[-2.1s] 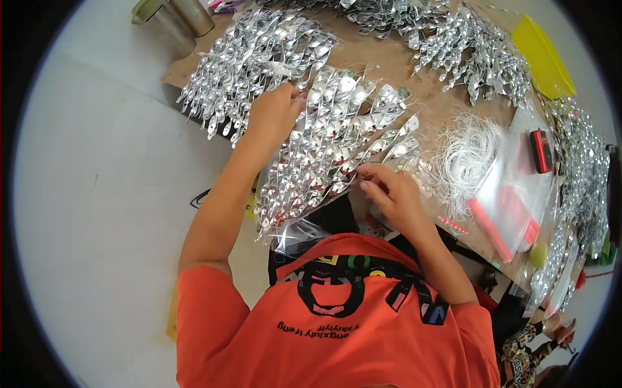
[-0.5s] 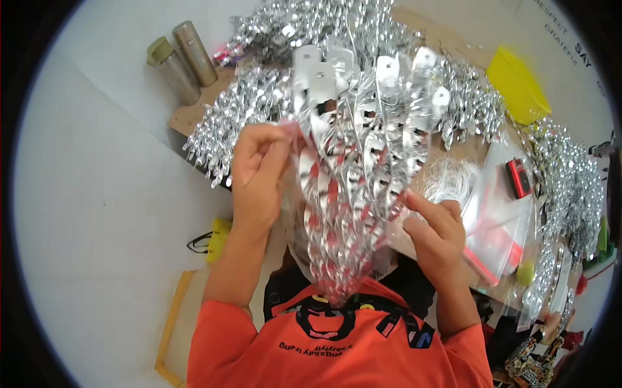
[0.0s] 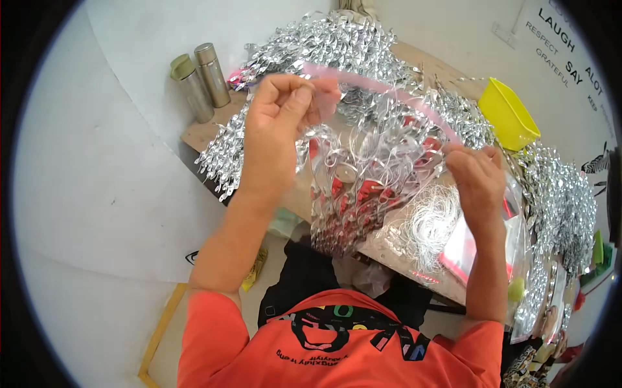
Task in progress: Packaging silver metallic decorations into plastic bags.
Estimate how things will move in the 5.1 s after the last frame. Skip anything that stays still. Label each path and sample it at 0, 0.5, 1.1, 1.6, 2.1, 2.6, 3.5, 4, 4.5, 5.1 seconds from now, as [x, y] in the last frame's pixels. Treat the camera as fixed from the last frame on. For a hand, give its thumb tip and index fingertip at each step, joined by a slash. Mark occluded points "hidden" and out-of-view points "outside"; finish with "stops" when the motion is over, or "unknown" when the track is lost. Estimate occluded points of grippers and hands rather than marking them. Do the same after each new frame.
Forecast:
clear plastic bag of silver spirals: [369, 165] [390, 138] [397, 115] [414, 110] [405, 126] [378, 193] [379, 202] [377, 202] [374, 193] [371, 182]
pink adhesive backing strip: [389, 91] [406, 52] [446, 46] [467, 38] [477, 71] [447, 164] [387, 272] [365, 274] [361, 274] [357, 268]
left hand: [303, 87]/[308, 86] [313, 64]/[319, 64] [381, 20]/[384, 26] [374, 1]/[380, 10] [418, 15]/[419, 19] [424, 247]/[432, 244] [361, 223]/[365, 194] [336, 236]/[341, 248] [343, 247]/[344, 256] [340, 246]/[341, 255]
right hand: [454, 161]/[454, 160] [484, 116]/[485, 109] [490, 144]/[491, 141] [506, 140]/[507, 138] [492, 168]/[493, 167] [347, 279]/[348, 260] [380, 290]/[375, 277] [389, 255]/[386, 246] [355, 253]/[355, 217] [346, 233]/[357, 196]

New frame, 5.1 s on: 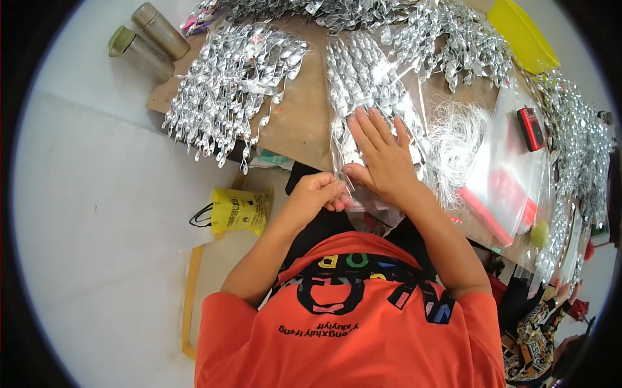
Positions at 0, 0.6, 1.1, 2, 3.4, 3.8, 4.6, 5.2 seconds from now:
clear plastic bag of silver spirals: [369, 102] [365, 119] [369, 117] [366, 122] [360, 122] [356, 127] [356, 121] [356, 119]
pink adhesive backing strip: [364, 209] [370, 207] [411, 200] hidden [445, 173] [409, 162] [401, 161] [413, 145]
left hand: [341, 184]/[344, 194] [335, 183]/[341, 194] [341, 193]/[347, 207] [305, 181]/[303, 171] [326, 179]/[336, 161] [325, 194]/[334, 171] [319, 167]/[313, 156] [316, 179]/[323, 162]
right hand: [346, 168]/[353, 121] [392, 170]/[387, 146] [347, 212]/[349, 206] [526, 259]/[525, 258] [414, 219]/[431, 193] [400, 203]/[394, 185] [406, 168]/[407, 157] [403, 171]/[401, 163]

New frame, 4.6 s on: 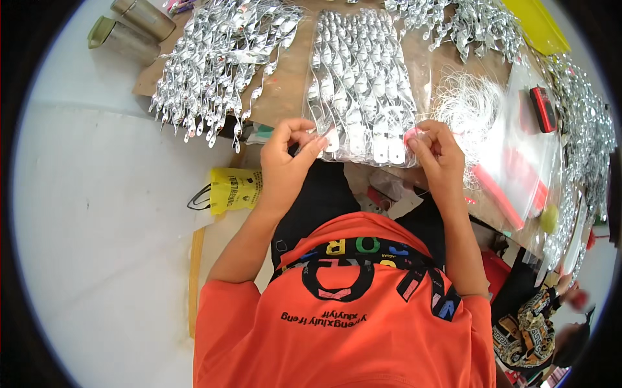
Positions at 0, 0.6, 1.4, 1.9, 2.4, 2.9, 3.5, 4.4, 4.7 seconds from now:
clear plastic bag of silver spirals: [362, 89] [362, 86] [364, 77] [360, 81] [356, 83] [334, 90] [321, 81] [311, 63] [301, 65]
pink adhesive backing strip: [413, 134] [427, 117] [437, 125] [432, 122] [422, 127] [399, 140] [380, 145] [371, 131] [411, 153]
left hand: [322, 140]/[314, 128] [318, 154]/[325, 135] [341, 168]/[342, 122] [305, 152]/[289, 132] [332, 130]/[325, 118] [311, 140]/[303, 119] [269, 145]/[271, 119] [256, 126]/[254, 101] [250, 125]/[249, 104]
right hand: [418, 142]/[419, 130] [415, 145]/[413, 136] [375, 175]/[386, 131] [417, 162]/[413, 138] [424, 142]/[422, 123] [477, 181]/[473, 180] [408, 158]/[405, 131] [402, 147]/[408, 111] [461, 167]/[460, 167]

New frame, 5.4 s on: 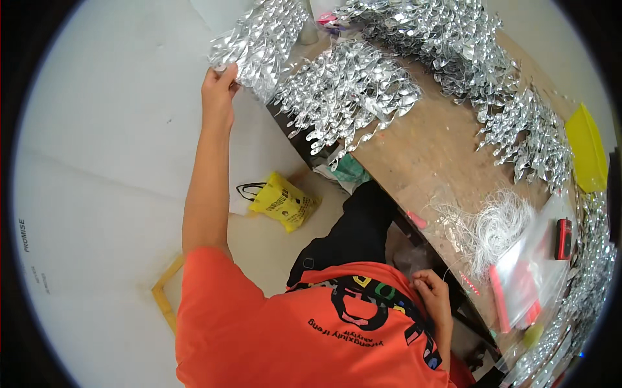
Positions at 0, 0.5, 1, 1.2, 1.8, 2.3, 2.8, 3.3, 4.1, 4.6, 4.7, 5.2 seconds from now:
clear plastic bag of silver spirals: [260, 44] [280, 49] [302, 56] [314, 56] [287, 44] [303, 68] stops
pile of silver spiral decorations: [345, 95] [345, 95] [357, 100] [366, 108] [374, 116] [374, 116] [374, 116] [374, 116] [374, 116] [374, 116] [374, 116] [382, 110]
left hand: [233, 63]/[233, 63] [252, 66]/[252, 66] [270, 76]/[271, 74] [274, 75]/[277, 72] [256, 60]/[256, 60] [258, 79]/[264, 83] [294, 121]/[294, 116] [295, 129]/[291, 122] [449, 257]/[461, 237] [275, 258]/[276, 251] [275, 245]/[275, 237] [368, 137]/[370, 116]
right hand: [416, 282]/[414, 276] [414, 282]/[412, 277] [410, 281]/[409, 277] [408, 281]/[406, 278] [408, 281]/[407, 277] [408, 279]/[407, 275] [412, 268]/[418, 253] [404, 261]/[402, 257] [486, 238]/[483, 228] [449, 216]/[446, 209] [432, 205]/[430, 198] [394, 182]/[400, 161]

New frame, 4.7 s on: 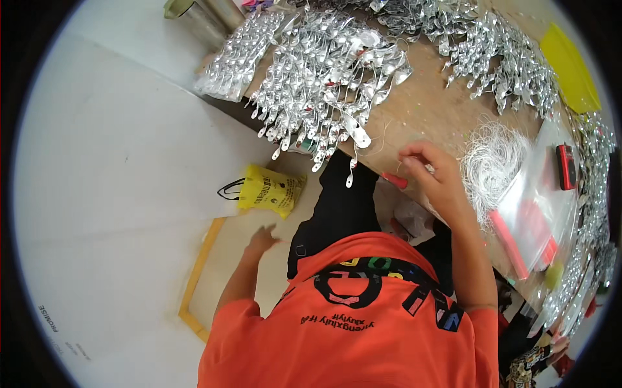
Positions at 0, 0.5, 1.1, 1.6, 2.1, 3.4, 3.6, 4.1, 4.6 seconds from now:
pile of silver spiral decorations: [326, 82] [329, 73] [337, 75] [337, 75] [334, 74] [355, 103] [361, 97] [355, 94] [355, 94]
single silver spiral decoration: [343, 116] [339, 113] [365, 101] [449, 128] [402, 137] hidden hidden hidden hidden
left hand: [275, 235]/[272, 228] [320, 106]/[314, 84] [293, 89]/[285, 80] [309, 87]/[302, 83] [327, 74]/[318, 72] [334, 86]/[310, 63] [344, 75]/[327, 58] [289, 174]/[280, 155] [330, 214]/[328, 200]
right hand: [409, 160]/[405, 153] [363, 145]/[363, 121] [432, 134]/[428, 132] [526, 163]/[520, 162] [453, 94]/[449, 98] [380, 156]/[383, 124] [378, 148]/[381, 119] [412, 147]/[412, 124] [423, 146]/[421, 135]

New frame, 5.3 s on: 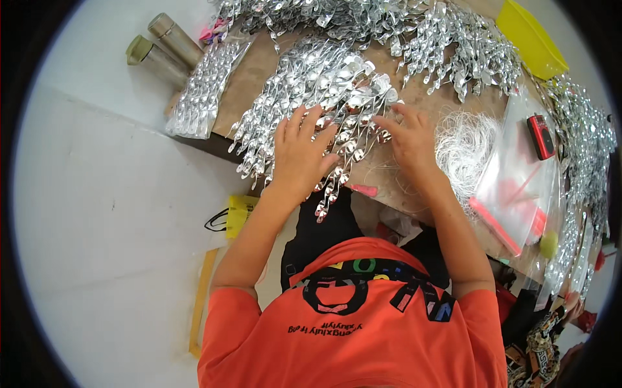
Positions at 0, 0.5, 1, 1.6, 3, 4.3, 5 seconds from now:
left hand: [334, 159]/[334, 127] [323, 153]/[328, 130] [321, 150]/[329, 129] [322, 150]/[329, 128] [300, 128]/[315, 108] [304, 125]/[314, 111] [307, 131]/[313, 116]
right hand: [399, 133]/[380, 119] [386, 149]/[373, 144] [393, 150]/[378, 147] [376, 145]/[361, 140] [354, 128]/[334, 118] [351, 123]/[330, 113] [366, 129]/[350, 121]

